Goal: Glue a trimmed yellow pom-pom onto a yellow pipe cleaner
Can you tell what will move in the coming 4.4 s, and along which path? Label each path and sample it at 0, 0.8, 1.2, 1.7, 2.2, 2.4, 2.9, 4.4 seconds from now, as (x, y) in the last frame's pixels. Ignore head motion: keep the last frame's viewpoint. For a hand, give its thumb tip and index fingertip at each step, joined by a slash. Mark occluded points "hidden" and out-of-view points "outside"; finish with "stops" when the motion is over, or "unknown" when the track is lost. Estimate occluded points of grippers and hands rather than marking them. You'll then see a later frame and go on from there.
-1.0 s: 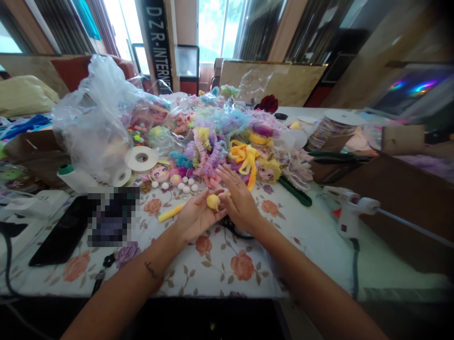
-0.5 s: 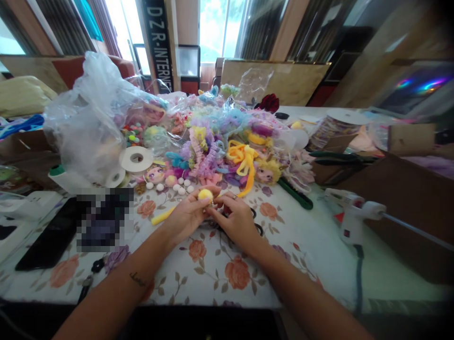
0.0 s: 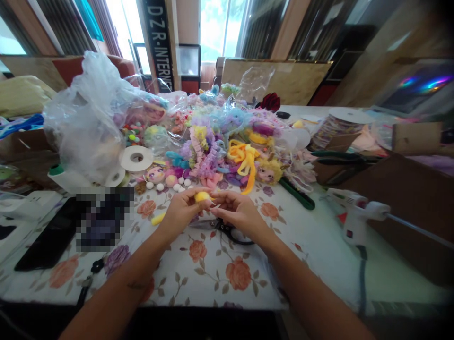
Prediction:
yellow pom-pom: (203, 197) (208, 202) (210, 201) (211, 198) (212, 197) stops
left hand: (212, 201)/(212, 191) (215, 205)/(216, 197) (215, 203)/(215, 196) (213, 202)/(211, 193) (212, 200)/(209, 192) (212, 201)/(210, 192) (212, 201)/(210, 194) (206, 192)/(210, 185)
right hand: (211, 209)/(208, 198) (216, 201)/(217, 210) (215, 199)/(216, 208) (216, 201)/(213, 202) (214, 199)/(215, 206) (214, 200)/(215, 209) (215, 198)/(216, 205) (219, 198)/(216, 195)

